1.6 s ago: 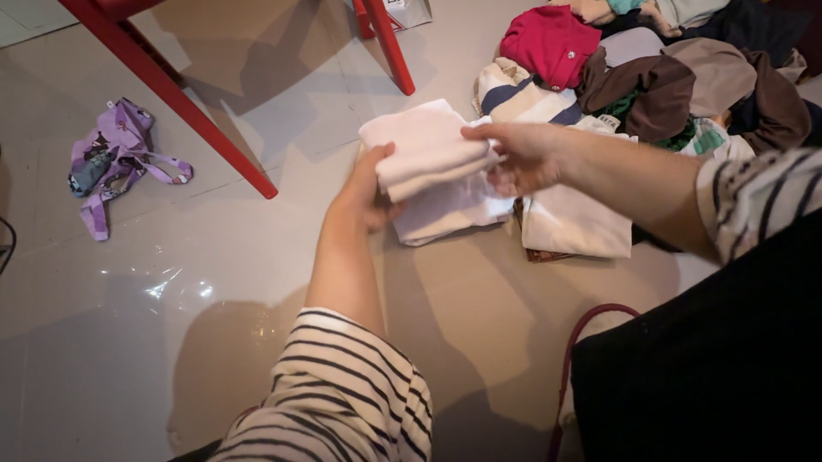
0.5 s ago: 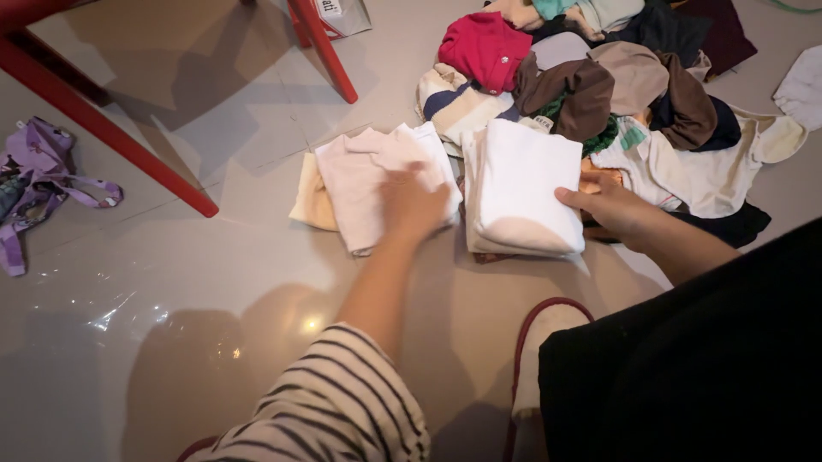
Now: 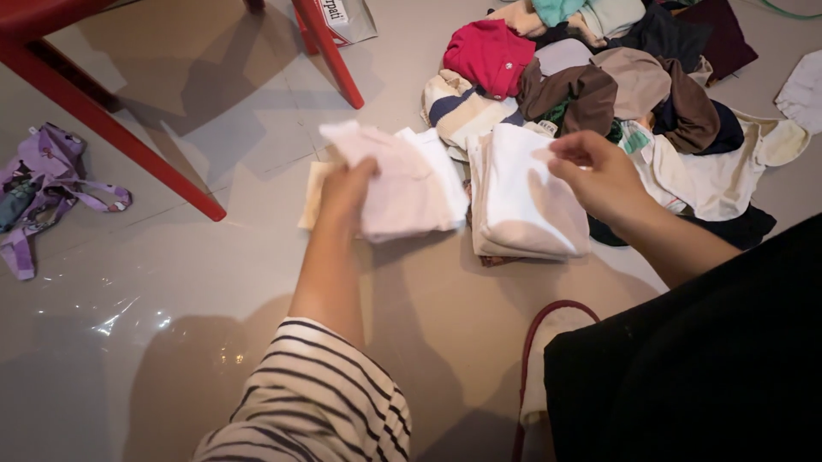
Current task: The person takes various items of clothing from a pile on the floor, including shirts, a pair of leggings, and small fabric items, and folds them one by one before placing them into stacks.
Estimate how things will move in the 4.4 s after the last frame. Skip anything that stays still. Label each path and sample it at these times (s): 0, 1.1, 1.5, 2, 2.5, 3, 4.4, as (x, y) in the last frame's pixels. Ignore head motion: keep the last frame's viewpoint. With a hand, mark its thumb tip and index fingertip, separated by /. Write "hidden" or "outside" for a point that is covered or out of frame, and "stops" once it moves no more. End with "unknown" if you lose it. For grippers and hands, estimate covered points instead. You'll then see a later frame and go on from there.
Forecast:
white shirt: (401, 182) (492, 52) outside outside outside outside outside
left hand: (378, 164)/(375, 162) (339, 91)/(363, 72) outside outside outside outside outside
right hand: (552, 166)/(554, 149) outside outside outside outside outside outside

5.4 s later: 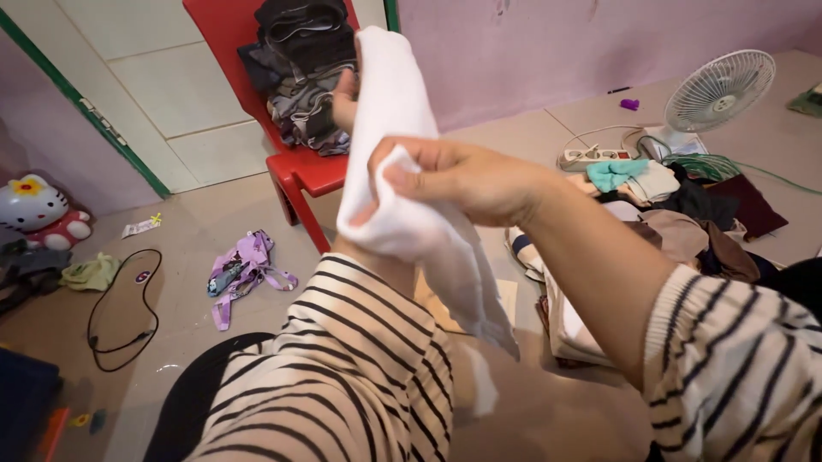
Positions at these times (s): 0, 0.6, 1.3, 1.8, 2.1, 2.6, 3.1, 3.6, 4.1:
white shirt: (417, 212) (460, 165) (446, 193) (492, 219) (485, 186) (493, 200) (461, 187) (447, 341) (432, 370)
left hand: (351, 67)/(360, 44) (377, 60)/(403, 23) (355, 60)/(363, 30) (453, 96)/(477, 87) (458, 81)/(491, 87) (491, 141)/(476, 104) (450, 132)/(460, 113) (368, 383)/(385, 373) (370, 445)/(388, 440)
right hand: (396, 171)/(378, 181) (429, 98)/(460, 71) (473, 112)/(420, 104) (515, 108)/(466, 114) (498, 97)/(483, 81) (498, 118)/(493, 86) (479, 256)/(482, 236) (507, 343)/(495, 325) (439, 330)/(446, 293)

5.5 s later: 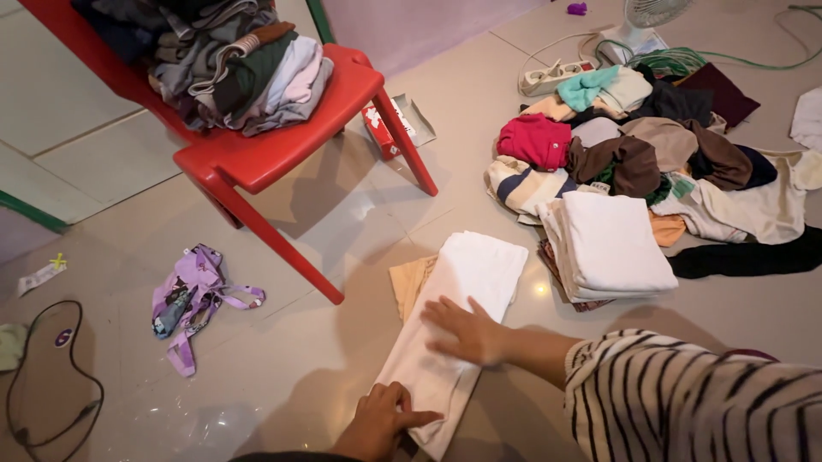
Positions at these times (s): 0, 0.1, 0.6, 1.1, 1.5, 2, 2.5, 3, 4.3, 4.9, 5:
folded white garment: (614, 240) (614, 240) (614, 240) (614, 240) (614, 240) (614, 240) (614, 240) (614, 240) (641, 237) (783, 127) (786, 125)
white shirt: (450, 334) (449, 340) (467, 291) (488, 287) (489, 287) (498, 283) (495, 282) (477, 277) (508, 300) (609, 250) (609, 252)
left hand: (402, 429)/(438, 418) (399, 424)/(434, 413) (461, 259)/(480, 245) (491, 239)/(476, 247) (476, 242)/(463, 243) (519, 300)/(533, 273) (486, 261)/(444, 249) (471, 254)/(470, 251) (492, 286)/(498, 287) (592, 233)/(595, 233) (588, 237)/(594, 239)
right hand: (434, 343)/(424, 308) (435, 308)/(421, 295) (509, 266)/(461, 281) (519, 282)/(494, 283) (531, 278)/(532, 296) (521, 324)/(530, 319) (521, 320)/(547, 276) (464, 315)/(482, 260) (646, 295)/(610, 243) (798, 146)/(778, 109) (793, 149)/(789, 107)

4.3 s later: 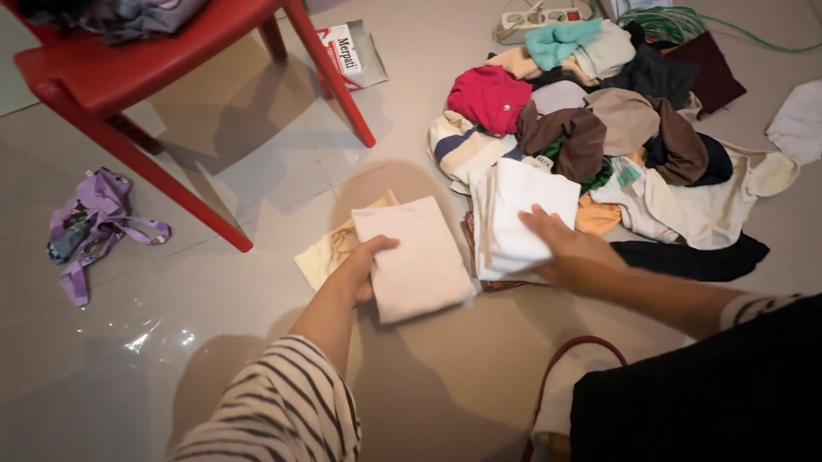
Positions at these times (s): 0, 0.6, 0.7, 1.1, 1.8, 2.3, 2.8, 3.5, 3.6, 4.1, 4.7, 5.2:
folded white garment: (533, 212) (695, 105) (697, 103) (538, 198) (543, 212) (528, 213) (530, 207) (549, 207) (538, 208) (534, 204) (516, 241) (462, 231)
white shirt: (414, 257) (531, 222) (532, 224) (515, 275) hidden hidden hidden hidden hidden hidden hidden hidden
stack of folded white clothes: (491, 250) (491, 250) (491, 250) (491, 250) (531, 273) (520, 271) (518, 259) (536, 262) (525, 259) (522, 258) (509, 295) (459, 287)
left hand: (396, 241)/(410, 242) (515, 201)/(524, 202) (513, 205)/(523, 209) (498, 173)/(528, 194) (531, 189)/(505, 175) (504, 218)/(487, 257) (502, 217)/(498, 235) (523, 217)/(514, 215) (516, 219)/(499, 207) (497, 212)/(499, 242) (461, 187)/(487, 195) (408, 183)/(432, 185)
right hand: (548, 272)/(528, 215) (724, 135)/(724, 89) (717, 138)/(732, 87) (541, 267)/(513, 216) (559, 240)/(562, 228) (558, 228)/(551, 247) (560, 222)/(545, 242) (589, 233)/(576, 258) (581, 233)/(570, 253) (563, 219)/(536, 246) (547, 253)/(522, 251) (479, 195)/(455, 208)

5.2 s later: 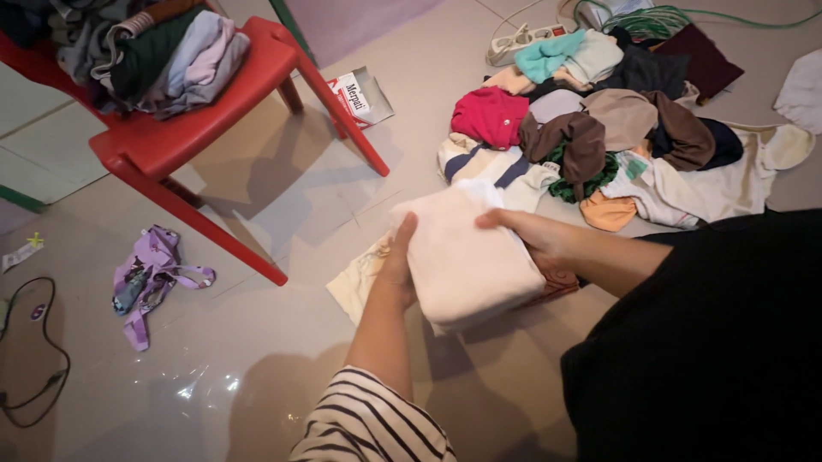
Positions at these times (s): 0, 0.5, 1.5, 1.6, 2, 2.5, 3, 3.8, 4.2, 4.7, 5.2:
folded white garment: (470, 252) (430, 230) (429, 217) stops
stack of folded white clothes: (475, 305) (441, 269) (447, 255) stops
cream shorts: (357, 282) (357, 282) (357, 282) (357, 282) (357, 282) (376, 248) (365, 246) (359, 288) stops
taupe shorts: (619, 118) (619, 118) (619, 118) (619, 118) (619, 118) (617, 83) (611, 103) (628, 87) (595, 23) (400, 117) (397, 174)
left hand: (414, 214)/(437, 213) (403, 220)/(390, 227) (458, 232)/(432, 201) (455, 235)/(429, 202) (440, 226)/(420, 198) (371, 280)/(372, 288) (338, 267)/(331, 261) (357, 234)/(331, 221) (495, 117)/(445, 88) (319, 53)/(354, 53) (354, 150)/(371, 128)
right hand: (481, 216)/(462, 231) (454, 222)/(457, 216) (595, 97)/(599, 87) (600, 114)/(602, 107) (589, 131)/(588, 132) (590, 87)/(595, 89) (599, 95)/(607, 91) (609, 107)/(618, 108) outside (438, 21)/(425, 34) (432, 87)/(417, 96)

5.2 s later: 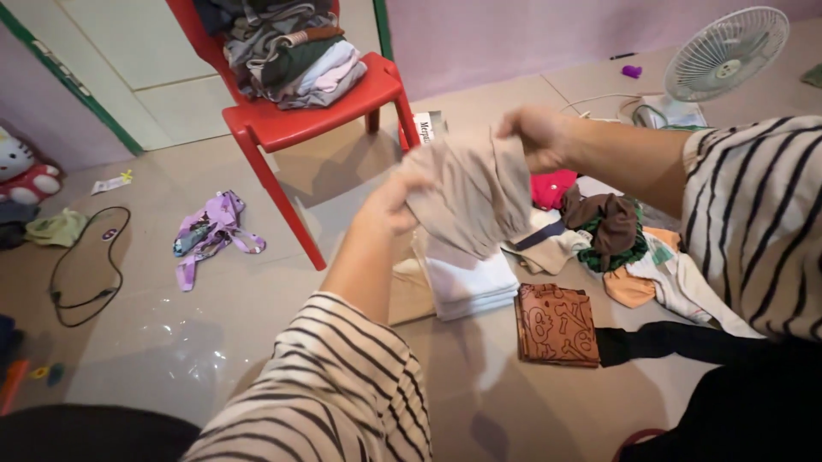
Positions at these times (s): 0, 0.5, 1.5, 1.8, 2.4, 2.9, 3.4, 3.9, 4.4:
cream shorts: (410, 293) (410, 293) (410, 293) (410, 293) (410, 293) (410, 293) (410, 293) (410, 293) (378, 276)
taupe shorts: (469, 190) (451, 137) (454, 146) (459, 238) (450, 225) (374, 222) (473, 271) (465, 267) (489, 259)
left hand: (421, 172)/(439, 158) (408, 142)/(412, 120) (374, 128)/(389, 117) (380, 211)/(420, 204) (431, 171)/(444, 172) (302, 231)/(362, 203) (432, 260)/(439, 265) (398, 264)/(385, 270) (379, 245)/(366, 254)
right hand: (500, 139)/(485, 143) (509, 101)/(496, 96) (526, 90)/(513, 103) (517, 177)/(503, 202) (443, 202)/(433, 177) (413, 161)/(407, 162) (508, 234)/(500, 243) (511, 246)/(541, 233) (411, 278)/(418, 222)

